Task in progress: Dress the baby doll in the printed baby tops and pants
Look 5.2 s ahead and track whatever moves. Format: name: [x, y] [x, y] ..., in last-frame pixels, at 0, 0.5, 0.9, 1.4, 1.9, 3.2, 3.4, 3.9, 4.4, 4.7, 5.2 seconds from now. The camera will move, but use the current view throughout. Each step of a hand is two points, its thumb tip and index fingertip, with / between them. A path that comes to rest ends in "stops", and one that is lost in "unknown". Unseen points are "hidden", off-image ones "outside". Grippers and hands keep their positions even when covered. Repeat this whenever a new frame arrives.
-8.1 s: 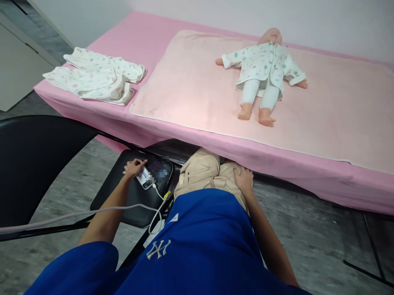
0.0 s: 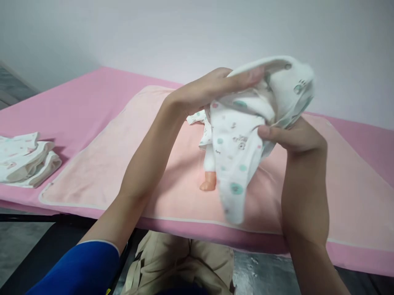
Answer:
white printed baby pants: [252, 123] [267, 117] [283, 111] [254, 163] [242, 186] [221, 199] [219, 198] [221, 184] [227, 185] [230, 187] [231, 186]
left hand: [266, 77]/[251, 105] [258, 113]/[247, 114] unknown
right hand: [254, 137]/[237, 111] [275, 108]/[255, 101] [320, 84]/[272, 83] [261, 183]/[239, 152] [248, 195]/[230, 158] [222, 189]/[223, 172] [217, 183]/[217, 180] [231, 169]/[230, 169] [245, 166]/[234, 162] [242, 166]/[237, 173] [243, 189]/[225, 174]

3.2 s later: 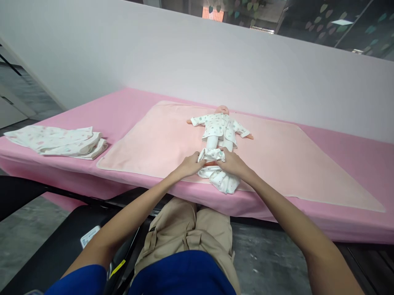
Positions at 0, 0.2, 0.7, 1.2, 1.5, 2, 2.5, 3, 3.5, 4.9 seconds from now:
white printed baby pants: [218, 170] [217, 171] [218, 161] [221, 159] [223, 160] [224, 160] [223, 155] [227, 156] [227, 155] [224, 162]
left hand: [205, 160]/[203, 161] [204, 158]/[203, 162] [201, 150]/[202, 147] [228, 145]/[230, 147] [224, 148]/[222, 151] [228, 143]/[230, 149] [228, 145]/[231, 149] [225, 147]/[227, 153] [225, 144]/[228, 150] [228, 160]/[227, 160]
right hand: [218, 162]/[219, 153] [215, 160]/[215, 160] [224, 149]/[223, 149] [232, 144]/[225, 145] [230, 145]/[228, 152] [231, 156]/[220, 153] [233, 147]/[225, 152] [235, 145]/[225, 146] [233, 146]/[224, 152] [229, 158]/[228, 153]

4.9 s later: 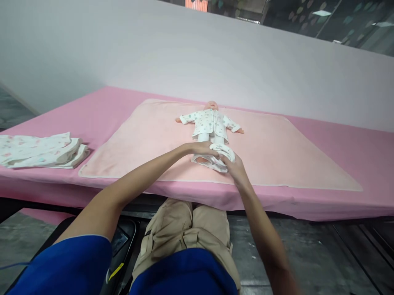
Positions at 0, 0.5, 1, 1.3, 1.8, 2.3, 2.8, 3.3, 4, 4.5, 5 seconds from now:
white printed baby top: [210, 123] [210, 123] [210, 123] [210, 123] [210, 123] [210, 123] [210, 122] [193, 123] [192, 114] stops
left hand: [219, 156]/[218, 156] [218, 163]/[216, 154] [215, 159]/[216, 151] [214, 161]/[216, 148] [209, 150]/[212, 145] [217, 153]/[213, 150] [209, 135]/[206, 128] [176, 127]/[173, 126] [211, 147]/[209, 144] [212, 131]/[209, 138] [208, 133]/[207, 138]
right hand: [220, 154]/[219, 150] [228, 163]/[230, 163] [226, 160]/[222, 160] [220, 162]/[220, 157] [224, 152]/[222, 148] [221, 149]/[219, 149] [213, 134]/[218, 133] [239, 137]/[243, 136] [211, 142]/[217, 143] [211, 133]/[213, 135] [213, 136]/[220, 139]

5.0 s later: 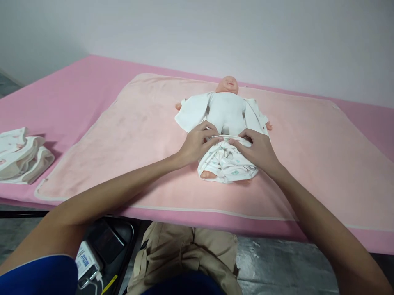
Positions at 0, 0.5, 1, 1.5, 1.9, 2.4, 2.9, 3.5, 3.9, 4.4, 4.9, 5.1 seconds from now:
white printed baby pants: [227, 161] [225, 157] [226, 151] [226, 147] [223, 139] [223, 133] [223, 132] [222, 131] [221, 131] [222, 135] [221, 145] [223, 141]
left hand: [224, 136]/[221, 142] [218, 127]/[211, 139] [215, 122]/[214, 130] [216, 117]/[209, 124] [214, 101]/[208, 113] [216, 90]/[208, 103] unknown
right hand: [230, 140]/[240, 144] [238, 133]/[245, 137] [240, 127]/[239, 133] [244, 117]/[246, 131] [239, 109]/[244, 117] [242, 104]/[246, 112] unknown

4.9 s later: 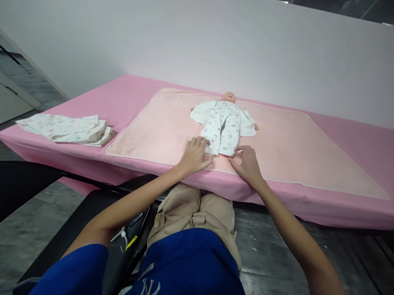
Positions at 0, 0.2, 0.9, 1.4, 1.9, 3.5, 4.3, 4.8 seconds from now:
left hand: [212, 156]/[210, 147] [221, 154]/[219, 149] [221, 151]/[220, 152] [204, 132]/[206, 128] [204, 123]/[206, 125] [200, 148]/[199, 147] [207, 130]/[203, 126] [208, 103]/[207, 104]
right hand: [229, 157]/[234, 152] [234, 154]/[237, 154] [239, 156]/[241, 149] [247, 146]/[245, 141] [238, 138]/[241, 137] [219, 151]/[218, 149] [253, 138]/[256, 138] [245, 112]/[246, 116]

